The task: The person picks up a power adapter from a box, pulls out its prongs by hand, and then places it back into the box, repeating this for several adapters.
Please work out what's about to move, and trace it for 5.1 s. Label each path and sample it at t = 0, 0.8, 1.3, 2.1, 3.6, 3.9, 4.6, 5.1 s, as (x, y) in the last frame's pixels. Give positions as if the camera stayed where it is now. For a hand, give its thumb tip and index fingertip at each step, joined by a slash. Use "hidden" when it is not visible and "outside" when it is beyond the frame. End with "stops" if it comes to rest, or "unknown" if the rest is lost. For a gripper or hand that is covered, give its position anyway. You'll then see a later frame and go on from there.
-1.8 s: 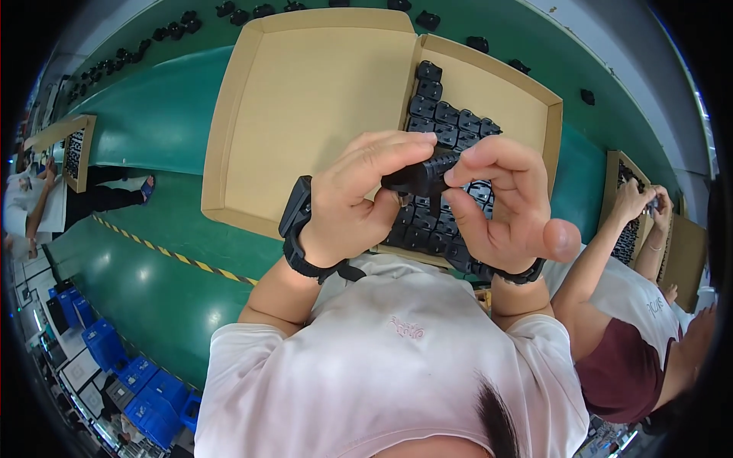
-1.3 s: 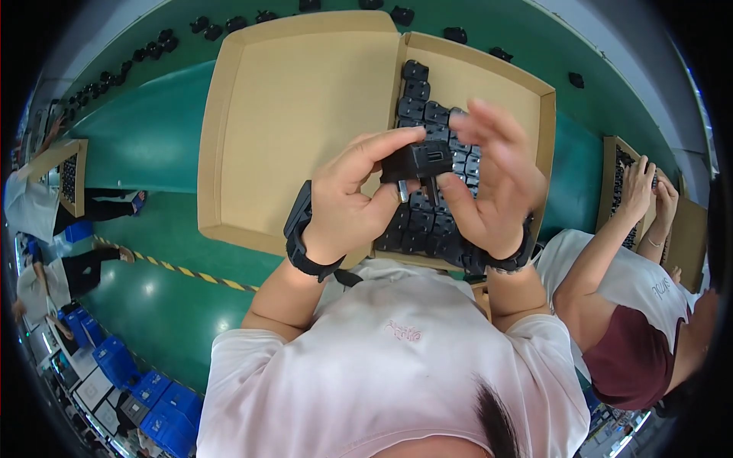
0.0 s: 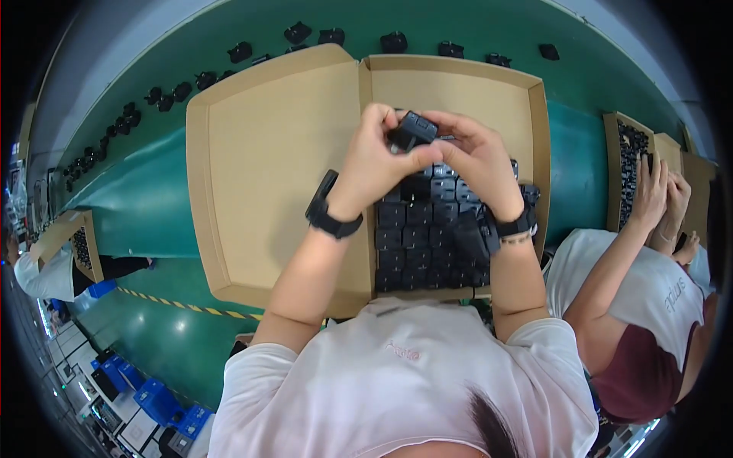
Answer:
black power adapter: (413, 131) (384, 299) (384, 285) (527, 50) hidden hidden (467, 58) (467, 58)
black power adapter: (379, 144) (379, 144) (379, 144) (401, 116) (429, 262) (428, 261) (439, 194) (526, 47)
black power adapter: (397, 129) (397, 129) (397, 129) (397, 129) (397, 129) (397, 129) (397, 129) (416, 132)
left hand: (434, 152)/(409, 128) (385, 268)/(385, 258) (386, 267)/(387, 251) (402, 131)/(397, 104) (421, 257)/(429, 227) (419, 258)/(430, 227) (444, 213)/(441, 169) (404, 135)/(414, 113)
right hand: (437, 144)/(429, 113) (412, 298)/(447, 356) (410, 298)/(412, 271) (520, 43)/(524, 40) (455, 266)/(495, 289) (454, 261)/(488, 294) (465, 190)/(452, 178) (517, 42)/(523, 41)

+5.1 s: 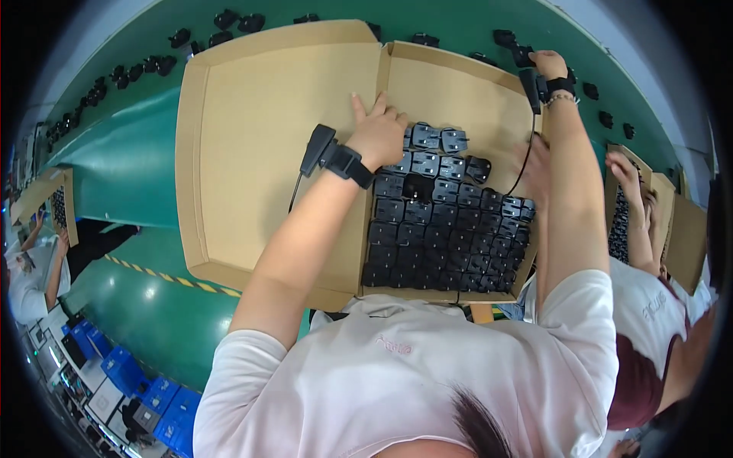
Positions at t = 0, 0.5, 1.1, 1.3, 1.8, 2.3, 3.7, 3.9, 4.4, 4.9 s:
black power adapter: (538, 62) (525, 64) (492, 71) stops
black power adapter: (404, 135) (413, 137) (416, 278) (418, 297) (421, 280) (427, 185) (528, 86) stops
black power adapter: (425, 136) (425, 136) (425, 136) (425, 136) (425, 136) hidden (461, 219) (460, 235) (482, 236) (489, 216)
left hand: (390, 138)/(405, 116) (409, 162)/(402, 123) (394, 247)/(391, 256) (392, 258)/(399, 282) (391, 254)/(403, 270) (422, 216)/(408, 169) (456, 233)/(464, 201) (448, 247)/(466, 219) (469, 245)/(490, 218) (472, 225)/(492, 194)
right hand: (529, 55)/(535, 55) (496, 80)/(498, 58) (446, 278)/(511, 337) (446, 296)/(505, 350) (447, 324)/(464, 275) (463, 177)/(462, 148) (485, 234)/(550, 248) (481, 260)/(535, 257) (501, 252)/(554, 232) (503, 245)/(576, 199)

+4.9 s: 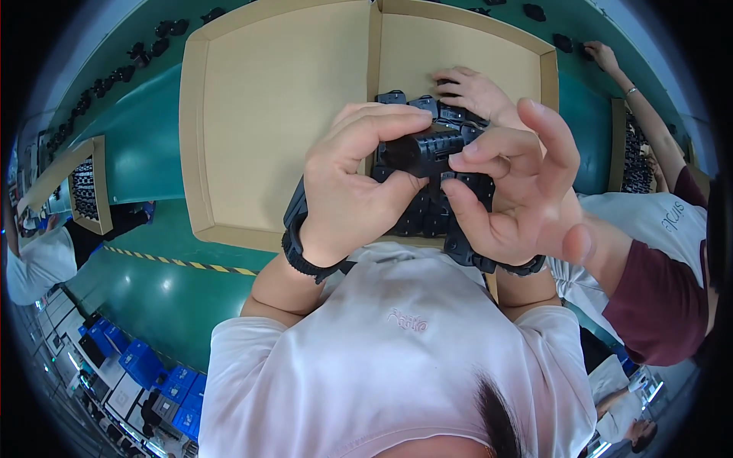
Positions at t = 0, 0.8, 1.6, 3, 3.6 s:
black power adapter: (421, 152) (433, 147) (449, 152) (517, 33) (507, 31)
black power adapter: (421, 104) (421, 104) (421, 104) (443, 111) (420, 77)
left hand: (409, 168)/(422, 125) (415, 162)/(436, 123) (428, 163)/(446, 123) (458, 114)/(452, 100) (432, 79)/(421, 67)
right hand: (446, 189)/(526, 109) (455, 174)/(534, 129) (474, 181)/(519, 160) (516, 25)/(520, 26) (512, 55)/(507, 37)

